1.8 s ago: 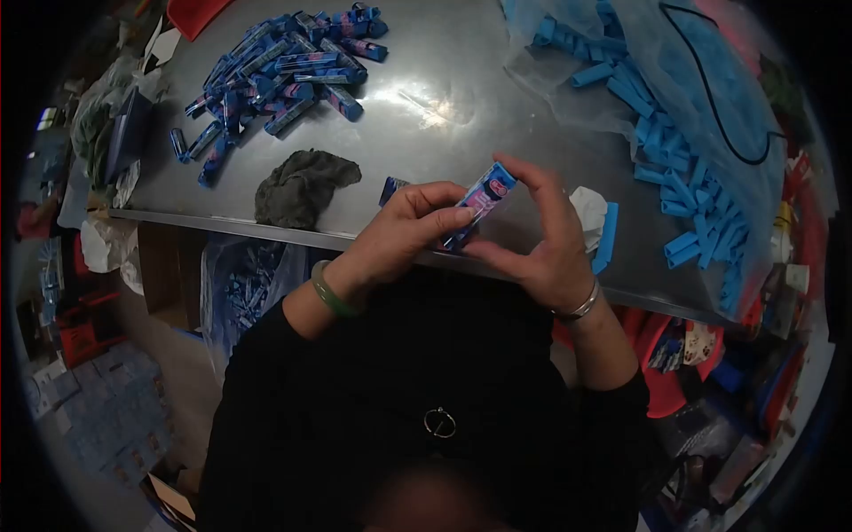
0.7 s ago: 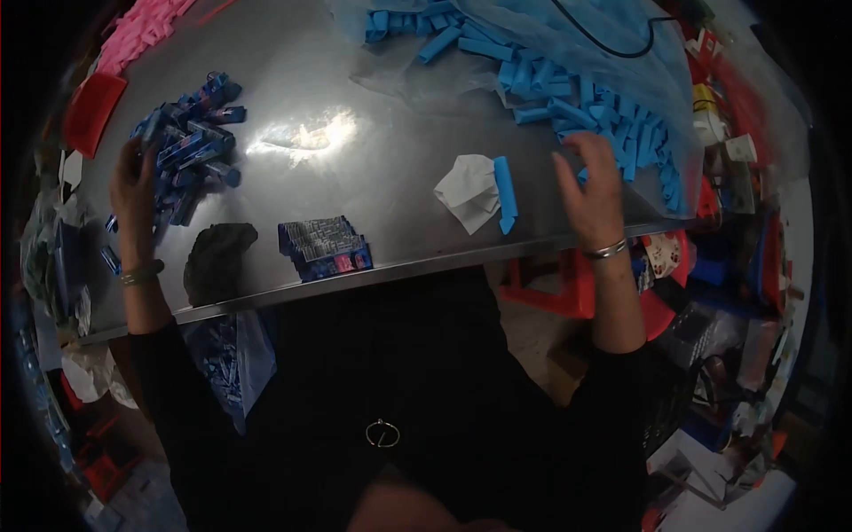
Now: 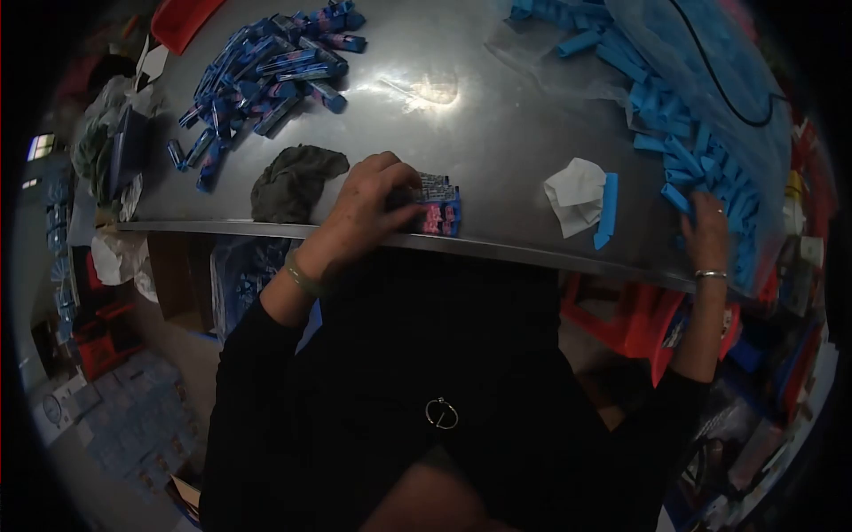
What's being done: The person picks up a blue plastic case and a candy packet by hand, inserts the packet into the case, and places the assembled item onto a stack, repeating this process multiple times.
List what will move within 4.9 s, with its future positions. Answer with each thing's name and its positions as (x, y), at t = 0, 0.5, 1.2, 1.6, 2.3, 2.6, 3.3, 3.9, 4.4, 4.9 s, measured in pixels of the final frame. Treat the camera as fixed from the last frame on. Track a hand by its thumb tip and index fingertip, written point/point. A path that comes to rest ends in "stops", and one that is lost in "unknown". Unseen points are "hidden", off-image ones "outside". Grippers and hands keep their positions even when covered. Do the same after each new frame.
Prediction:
blue plastic case: (678, 199) (640, 157) (488, 154) (496, 140) (458, 173) (446, 186) (446, 197) hidden hidden hidden
printed candy wrapper: (429, 186) (436, 183) (435, 186) (440, 185) (447, 186) (447, 189) (446, 199) hidden hidden hidden
blue plastic case: hidden hidden (694, 234) (694, 234) (694, 234) (694, 234) (694, 234) (694, 234) (693, 239) (663, 189)
left hand: (413, 206)/(413, 187) (418, 192)/(419, 186) (418, 200)/(428, 186) (419, 200)/(429, 185) (440, 196)/(455, 185) (436, 184)/(461, 184) (436, 181)/(476, 195) (272, 73)/(264, 51) (413, 204)/(409, 187) (403, 187)/(408, 180)
right hand: (689, 215)/(690, 192) (675, 171)/(673, 149) (515, 135)/(511, 117) (539, 115)/(533, 103) (488, 157)/(489, 135) (444, 230)/(466, 153) (441, 238)/(469, 152) (713, 242)/(718, 238) (693, 223)/(703, 222) (675, 188)/(685, 162)

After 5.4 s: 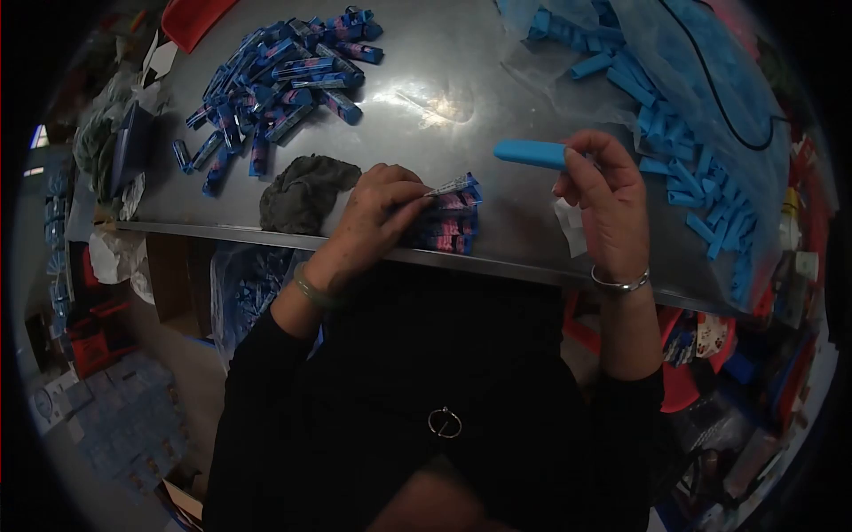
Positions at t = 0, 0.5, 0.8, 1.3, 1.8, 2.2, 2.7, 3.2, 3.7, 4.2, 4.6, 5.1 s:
blue plastic case: (534, 154) (513, 158) (477, 176) (449, 220) (456, 220) (457, 226) (408, 157) hidden hidden hidden hidden hidden
printed candy wrapper: (447, 189) (450, 189) (445, 206) (448, 222) (455, 223) (456, 227) (415, 159) hidden hidden hidden hidden hidden
blue plastic case: hidden hidden hidden hidden hidden hidden (726, 243) (700, 226) (697, 216) (570, 180) (528, 175) (513, 168)
left hand: (423, 200)/(427, 196) (428, 201)/(434, 195) (454, 213)/(465, 198) (459, 193)/(480, 198) (463, 198)/(487, 204) (467, 204)/(488, 214) (422, 149)/(433, 140) (390, 154)/(393, 126) (436, 218)/(435, 198) (438, 213)/(435, 196) (433, 210)/(430, 206) (439, 208)/(439, 203)
right hand: (577, 157)/(564, 138) (551, 136)/(538, 119) (499, 166)/(500, 145) (444, 258)/(466, 169) (450, 260)/(477, 174) (453, 265)/(477, 185) (526, 234)/(581, 162) (698, 231)/(707, 215) (698, 217)/(709, 200) (600, 184)/(601, 152) (560, 164)/(557, 145) (557, 144)/(543, 135)

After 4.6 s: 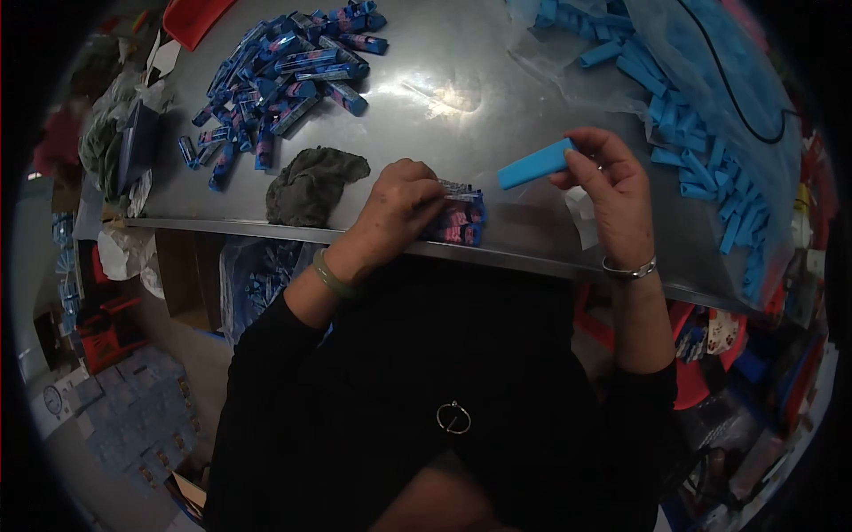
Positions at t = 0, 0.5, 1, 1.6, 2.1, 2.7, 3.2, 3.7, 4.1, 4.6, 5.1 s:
blue plastic case: (535, 164) (519, 156) (503, 154) (462, 199) (464, 206) hidden hidden hidden hidden hidden hidden
printed candy wrapper: (451, 192) (456, 193) (455, 203) (464, 202) (465, 209) hidden hidden hidden hidden hidden hidden
blue plastic case: hidden hidden hidden (700, 192) (700, 192) (700, 192) (694, 179) (680, 170) (578, 144) (511, 163) (475, 194)
printed candy wrapper: hidden hidden hidden hidden hidden hidden (455, 194) (455, 192) (462, 184) (466, 190) (474, 197)
left hand: (441, 201)/(437, 196) (446, 199)/(446, 193) (453, 209)/(460, 200) (459, 173)/(487, 176) (457, 180)/(489, 202) (396, 159)/(393, 126) (439, 209)/(437, 189) (438, 197)/(435, 191) (442, 194)/(446, 187) (447, 203)/(456, 192) (478, 208)/(490, 195)
right hand: (569, 153)/(566, 134) (565, 133)/(551, 123) (532, 128)/(521, 116) (459, 250)/(480, 157) (458, 252)/(485, 156) (706, 205)/(710, 192) (688, 186)/(691, 173) (672, 184)/(677, 160) (629, 136)/(622, 108) (547, 138)/(542, 125) (488, 188)/(499, 158)

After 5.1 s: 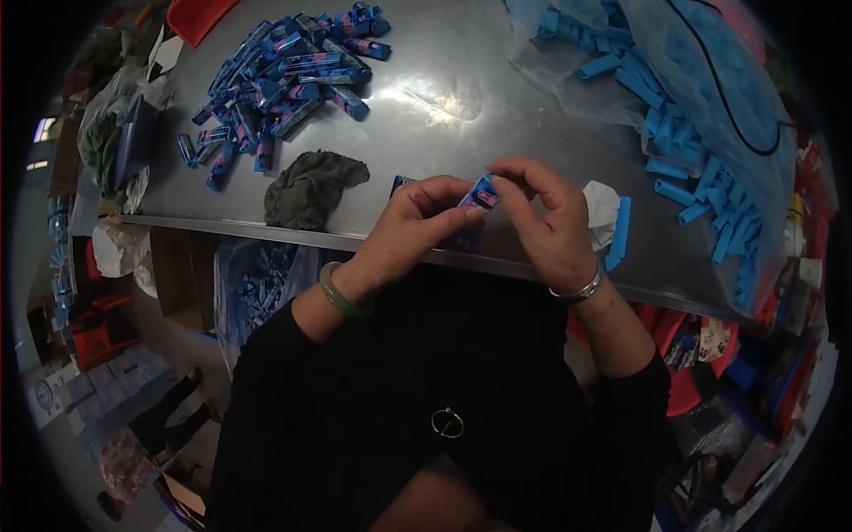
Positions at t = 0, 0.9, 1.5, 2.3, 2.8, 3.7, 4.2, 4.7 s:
blue plastic case: hidden hidden hidden (660, 170) (528, 169) (492, 195) (484, 196) (473, 210)
printed candy wrapper: hidden hidden hidden (454, 197) (463, 196) (466, 219) (476, 204) (471, 213)
left hand: (478, 215)/(489, 204) (474, 205)/(491, 200) (348, 98)/(346, 73) (432, 208)/(431, 205) (437, 204)/(443, 197) (465, 219)/(482, 220) (480, 216)/(494, 209) (469, 204)/(490, 205)
right hand: (488, 196)/(500, 167) (467, 253)/(494, 172) (686, 213)/(692, 191) (685, 185)/(688, 166) (574, 143)/(555, 136) (530, 191)/(515, 140) (504, 194)/(514, 162) (465, 250)/(494, 162)

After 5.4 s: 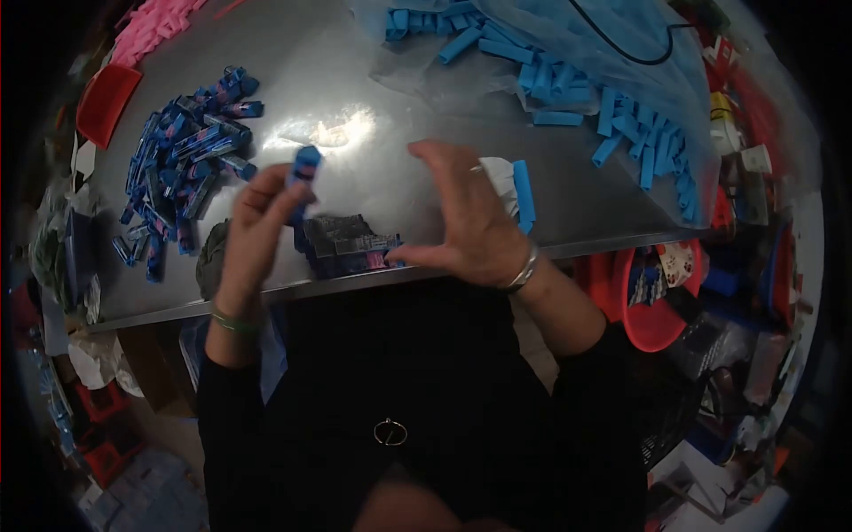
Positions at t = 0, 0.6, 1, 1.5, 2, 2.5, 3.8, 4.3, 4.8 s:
blue plastic case: (606, 149) (613, 155) (609, 157) (403, 170) (363, 198) (362, 218) (155, 129) hidden hidden
printed candy wrapper: hidden (344, 237) (349, 235) (357, 222) (346, 224) (352, 237) (155, 131) hidden hidden
blue plastic case: hidden hidden hidden hidden hidden hidden hidden (607, 116) (552, 110)
left hand: (296, 186)/(307, 172) (349, 247)/(344, 225) (356, 245)/(352, 239) (339, 240)/(341, 228) (347, 240)/(352, 217) (344, 245)/(365, 235) (173, 137)/(168, 127) (337, 249)/(335, 227) (337, 238)/(334, 231)
right hand: (397, 250)/(411, 155) (604, 140)/(623, 141) (602, 156)/(616, 138) (439, 128)/(419, 124) (364, 192)/(365, 162) (375, 194)/(362, 166) (559, 124)/(578, 109) (597, 132)/(614, 126) (578, 122)/(589, 100)

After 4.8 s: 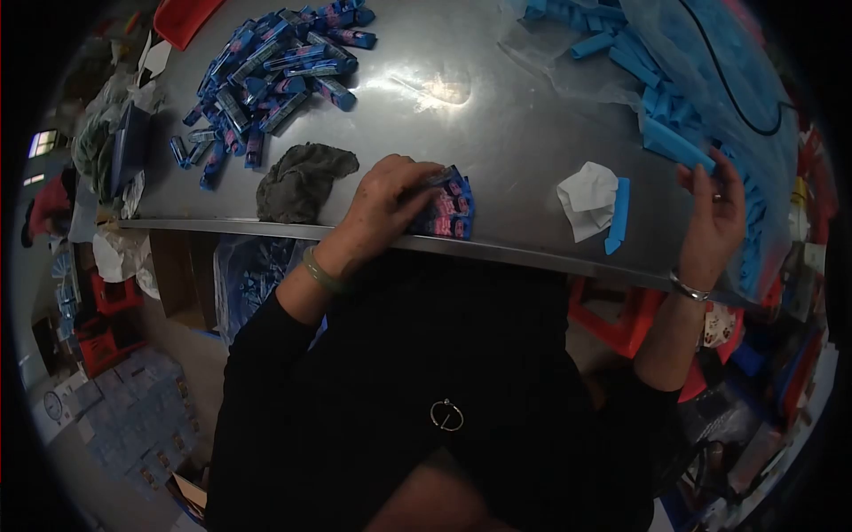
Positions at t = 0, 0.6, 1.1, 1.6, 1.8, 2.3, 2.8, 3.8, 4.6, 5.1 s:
blue plastic case: (678, 146) (515, 142) (504, 134) (503, 143) (491, 147) (465, 188) (464, 202) (362, 78) hidden hidden
printed candy wrapper: (431, 180) (451, 184) (449, 199) (450, 199) (456, 191) (464, 190) (463, 205) (361, 80) hidden hidden
left hand: (432, 195)/(432, 188) (437, 191)/(441, 184) (444, 201)/(448, 197) (446, 200)/(454, 195) (455, 196)/(467, 187) (453, 175)/(480, 172) (453, 179)/(496, 187) (366, 79)/(375, 74) (326, 181)/(328, 152) (334, 166)/(325, 157)
right hand: (698, 167)/(711, 151) (559, 119)/(545, 107) (544, 104)/(530, 95) (536, 116)/(521, 103) (521, 126)/(514, 107) (455, 240)/(478, 145) (461, 240)/(481, 152) (495, 230)/(529, 141) (688, 167)/(696, 154) (646, 166)/(650, 139)

